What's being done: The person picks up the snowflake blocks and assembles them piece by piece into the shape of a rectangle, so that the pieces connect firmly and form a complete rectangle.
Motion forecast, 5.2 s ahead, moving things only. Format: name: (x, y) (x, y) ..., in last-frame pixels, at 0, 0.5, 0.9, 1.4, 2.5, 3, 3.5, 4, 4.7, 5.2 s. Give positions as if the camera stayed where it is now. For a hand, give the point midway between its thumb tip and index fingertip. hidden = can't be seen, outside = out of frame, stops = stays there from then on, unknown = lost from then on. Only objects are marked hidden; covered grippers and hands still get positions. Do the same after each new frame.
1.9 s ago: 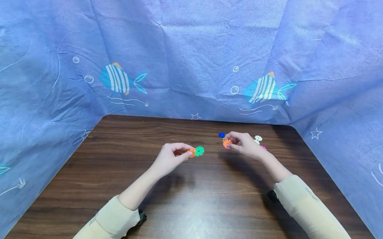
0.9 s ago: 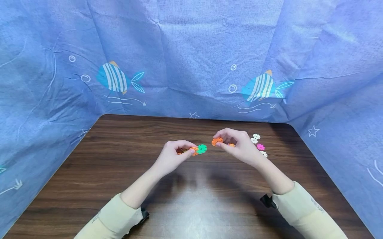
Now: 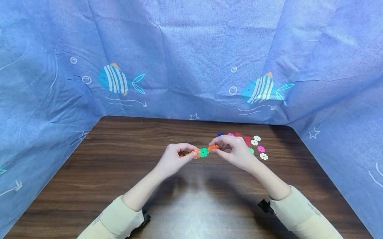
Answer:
orange snowflake block: (213, 148) (213, 149) (212, 150) (212, 152) (204, 149) (203, 148) (204, 148) (205, 149) (202, 147) (203, 145)
light green snowflake block: (251, 151) (251, 151) (251, 151) (251, 151) (251, 151) (251, 151) (250, 149) (250, 149) (250, 147) (245, 138)
right hand: (212, 150) (212, 151) (210, 153) (210, 155) (235, 142) (247, 146) (250, 151) (250, 152) (252, 148) (247, 139)

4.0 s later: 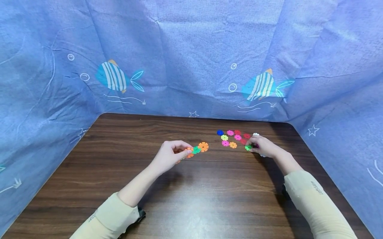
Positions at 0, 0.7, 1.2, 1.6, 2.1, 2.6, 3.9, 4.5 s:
green, orange and yellow snowflake block chain: (190, 153) (188, 152) (188, 153) (190, 155) (193, 155) (194, 156) (187, 170) (191, 175)
orange snowflake block: (203, 147) (201, 145) (202, 143) (203, 144) (208, 145) (209, 146) (203, 157) (204, 158)
light green snowflake block: (249, 147) (250, 145) (244, 136) (235, 132) (222, 138) (218, 142) (208, 152) (209, 151)
left hand: (192, 152) (192, 149) (193, 148) (194, 148) (198, 149) (199, 150) (202, 158) (202, 158)
right hand: (249, 149) (251, 146) (246, 137) (235, 133) (224, 138) (218, 143) (211, 154) (209, 150)

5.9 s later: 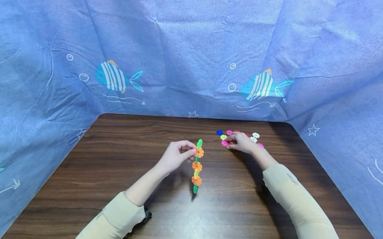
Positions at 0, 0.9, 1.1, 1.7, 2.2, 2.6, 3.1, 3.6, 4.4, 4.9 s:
green, orange and yellow snowflake block chain: (196, 173) (192, 166) (190, 168) (192, 165) (193, 167) (193, 168) (192, 169) (193, 169) (197, 171) (197, 172)
orange snowflake block: (199, 153) (197, 149) (197, 150) (194, 148) (194, 148) (193, 148) (193, 148) (194, 147) (198, 147) (198, 148)
light green snowflake block: (200, 143) (198, 141) (199, 142) (194, 140) (194, 140) (193, 140) (193, 140) (193, 139) (198, 140) (198, 140)
pink snowflake block: (224, 143) (225, 144) (225, 144) (226, 144) (228, 144) (229, 143) (226, 134) (222, 131) (211, 141) (208, 141)
left hand: (197, 152) (195, 150) (195, 150) (193, 144) (194, 146) (193, 146) (193, 144) (194, 143) (198, 143) (199, 144)
right hand: (227, 144) (226, 145) (226, 145) (227, 145) (229, 146) (229, 144) (227, 136) (221, 132) (212, 141) (210, 143)

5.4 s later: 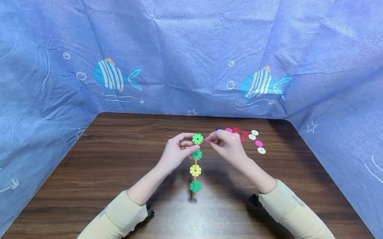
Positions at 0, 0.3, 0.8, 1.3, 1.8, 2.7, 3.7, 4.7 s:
green, orange and yellow snowflake block chain: (195, 171) (196, 171) (195, 172) (195, 175) (197, 172) (193, 171) (191, 174) (189, 163)
orange snowflake block: (197, 146) (197, 147) (196, 150) (196, 152) (196, 151) (191, 149) (190, 150) (189, 146)
light green snowflake block: (197, 139) (198, 139) (197, 141) (196, 144) (195, 142) (190, 141) (189, 142) (189, 138)
pink snowflake block: (208, 139) (208, 140) (205, 143) (204, 145) (204, 142) (200, 141) stops
orange snowflake block: (236, 145) (236, 145) (236, 145) (236, 145) (236, 145) (236, 145) (236, 144) (227, 130)
left hand: (198, 142) (198, 142) (196, 141) (196, 143) (194, 141) (190, 140) stops
right hand: (208, 141) (208, 142) (206, 145) (205, 148) (211, 143) (235, 142) (239, 144) (227, 131)

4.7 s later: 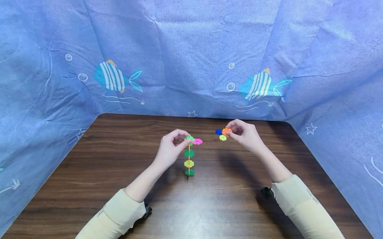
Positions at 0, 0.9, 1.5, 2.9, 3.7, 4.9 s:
orange snowflake block: (227, 131) (211, 137) (209, 139) (206, 142) stops
right hand: (227, 132) (211, 137) (209, 141) (227, 142) (258, 147) (259, 151)

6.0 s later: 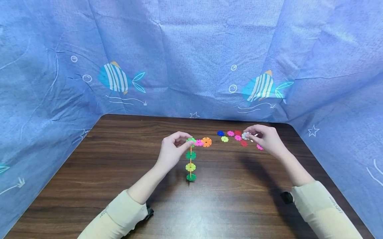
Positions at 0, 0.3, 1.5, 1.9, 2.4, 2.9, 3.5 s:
green, orange and yellow snowflake block chain: (190, 167) (191, 165) (193, 159) (193, 160) (193, 164) (193, 159) (192, 159)
white snowflake block: (246, 135) (241, 132) (218, 142) (218, 143) (218, 145) (215, 148) (213, 149)
left hand: (193, 140) (193, 140) (195, 140) (195, 141) (199, 143) (203, 147) (202, 148)
right hand: (247, 135) (242, 131) (219, 139) (218, 140) (218, 143) (214, 145) (213, 146)

